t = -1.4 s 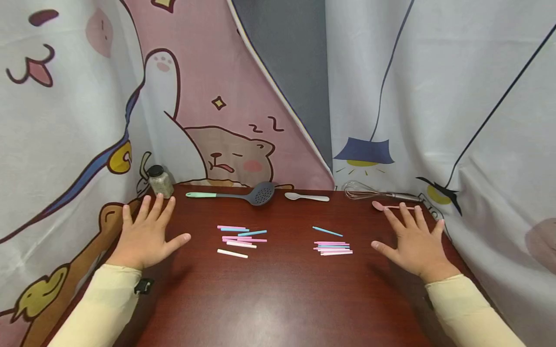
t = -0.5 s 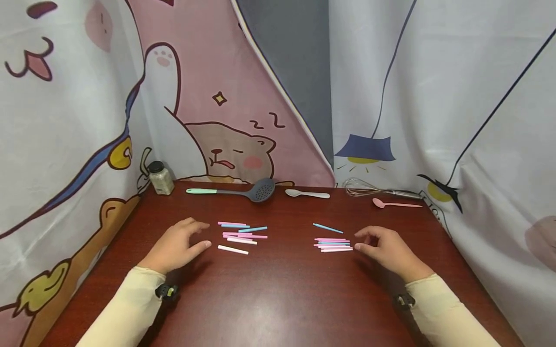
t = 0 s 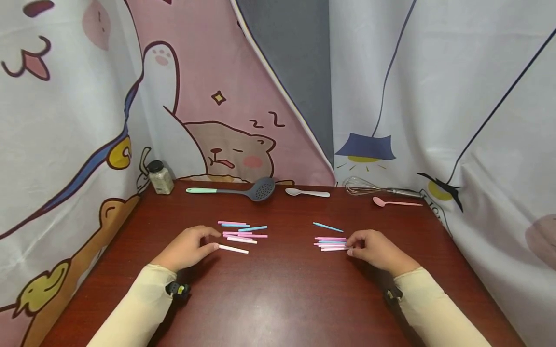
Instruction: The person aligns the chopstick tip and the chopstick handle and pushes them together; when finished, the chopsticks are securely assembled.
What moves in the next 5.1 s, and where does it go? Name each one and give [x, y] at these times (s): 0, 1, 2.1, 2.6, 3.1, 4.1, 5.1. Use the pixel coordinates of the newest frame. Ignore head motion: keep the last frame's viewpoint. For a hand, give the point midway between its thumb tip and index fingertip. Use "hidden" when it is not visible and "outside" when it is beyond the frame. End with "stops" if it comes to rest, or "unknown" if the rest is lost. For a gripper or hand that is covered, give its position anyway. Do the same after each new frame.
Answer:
white chopstick handle: [233, 249] [234, 251] [272, 242] stops
white chopstick tip: [336, 250] [337, 253] [317, 240] [313, 244] stops
left hand: [224, 242] [227, 255] [262, 247] [266, 251] [266, 250] [267, 249] [264, 245]
right hand: [354, 250] [350, 255] [327, 244] [323, 246] stops

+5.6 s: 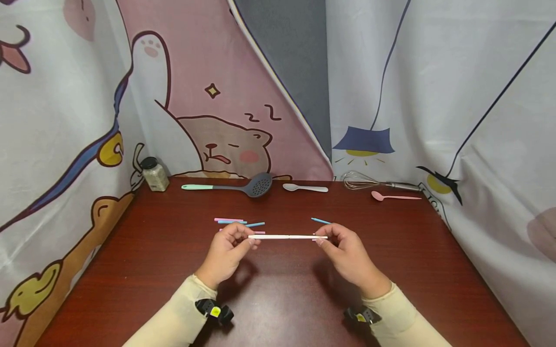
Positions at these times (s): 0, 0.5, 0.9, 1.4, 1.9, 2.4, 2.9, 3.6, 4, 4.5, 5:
white chopstick handle: [268, 237] [270, 238] [269, 237] [259, 232] [216, 213] [202, 217] [196, 227] [193, 227] stops
white chopstick tip: [308, 237] [308, 238] [308, 238] [296, 232] [245, 203] [228, 209] [221, 212] [216, 212] stops
left hand: [259, 239] [259, 241] [259, 241] [247, 233] [206, 218] [196, 223] [187, 235] [211, 229] [234, 238] stops
right hand: [322, 239] [323, 239] [323, 240] [323, 237] [333, 231] [341, 227] [345, 226] [346, 238] [347, 242] [352, 245] [355, 244]

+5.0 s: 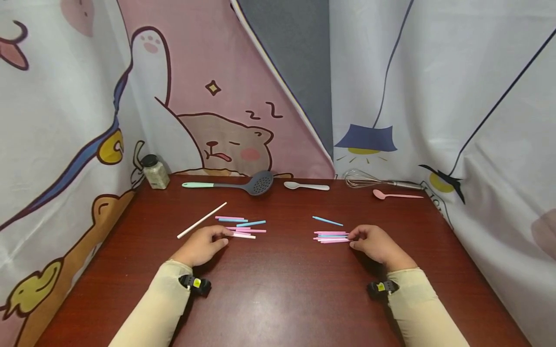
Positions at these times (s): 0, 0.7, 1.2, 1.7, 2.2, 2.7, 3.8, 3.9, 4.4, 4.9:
white chopstick handle: [241, 235] [241, 235] [241, 235] [240, 236] [236, 242] [239, 238] [266, 241] stops
white chopstick tip: [331, 239] [331, 239] [332, 241] [333, 243] [334, 245] [333, 238] [309, 242] [309, 242] [310, 245] [309, 239]
left hand: [235, 239] [236, 240] [236, 240] [234, 239] [230, 248] [234, 243] [260, 244] stops
right hand: [357, 243] [356, 244] [355, 246] [356, 248] [357, 250] [355, 244] [333, 247] [333, 247] [331, 248] [331, 243]

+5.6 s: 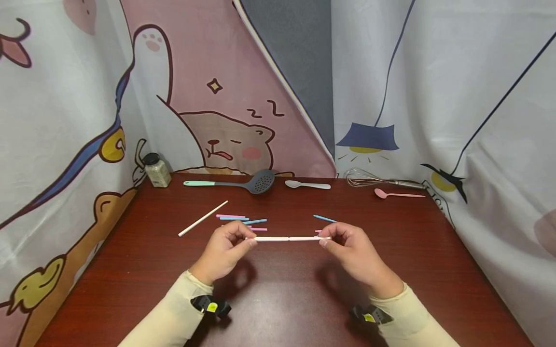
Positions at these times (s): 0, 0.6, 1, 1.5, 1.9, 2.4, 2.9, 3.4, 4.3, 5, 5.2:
white chopstick handle: [268, 239] [268, 236] [270, 234] [269, 233] [267, 230] [269, 231] [271, 235] [270, 236] [250, 225] [198, 208] [191, 211]
white chopstick tip: [310, 238] [310, 236] [312, 235] [312, 232] [312, 232] [312, 234] [311, 236] [310, 236] [288, 223] [229, 195] [220, 199]
left hand: [261, 241] [259, 237] [258, 235] [257, 235] [255, 234] [256, 235] [258, 237] [258, 239] [236, 228] [189, 215] [182, 218]
right hand: [326, 240] [328, 238] [329, 237] [330, 235] [331, 235] [329, 237] [329, 238] [328, 238] [329, 233] [349, 235] [350, 241]

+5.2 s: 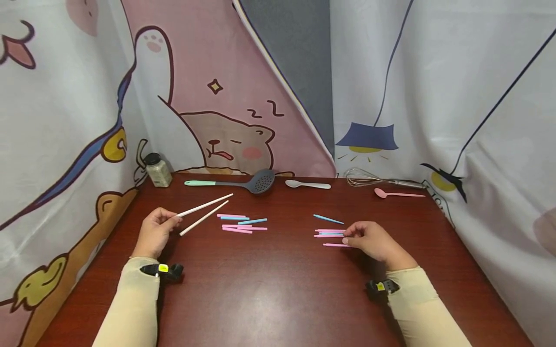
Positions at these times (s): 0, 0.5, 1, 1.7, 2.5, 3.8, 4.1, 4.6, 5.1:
pink chopstick handle: [237, 230] [237, 230] [237, 230] [237, 230] [237, 230] [271, 242] stops
pink chopstick tip: [339, 245] [339, 245] [338, 246] [337, 248] [317, 237] stops
left hand: [183, 217] [178, 222] [181, 225] [196, 222] [235, 234] [261, 247] stops
right hand: [350, 240] [354, 248] [354, 250] [355, 253] [337, 245] [330, 243] stops

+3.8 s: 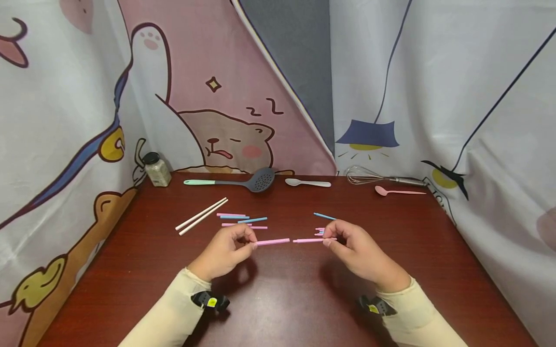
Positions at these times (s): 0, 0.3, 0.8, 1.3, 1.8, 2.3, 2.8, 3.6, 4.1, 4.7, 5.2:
pink chopstick handle: [271, 242] [273, 244] [273, 242] [274, 243] [275, 243] [275, 240] [273, 237] [271, 233] [270, 233] [272, 235] [263, 228]
pink chopstick tip: [314, 240] [313, 241] [313, 240] [314, 242] [314, 241] [314, 239] [313, 235] [311, 234] [310, 232] [310, 232] [301, 225]
left hand: [261, 247] [264, 249] [264, 248] [264, 246] [265, 246] [265, 244] [263, 240] [257, 236] [257, 235] [259, 238] [250, 231]
right hand: [331, 242] [330, 243] [330, 243] [329, 245] [329, 245] [328, 241] [329, 238] [332, 234] stops

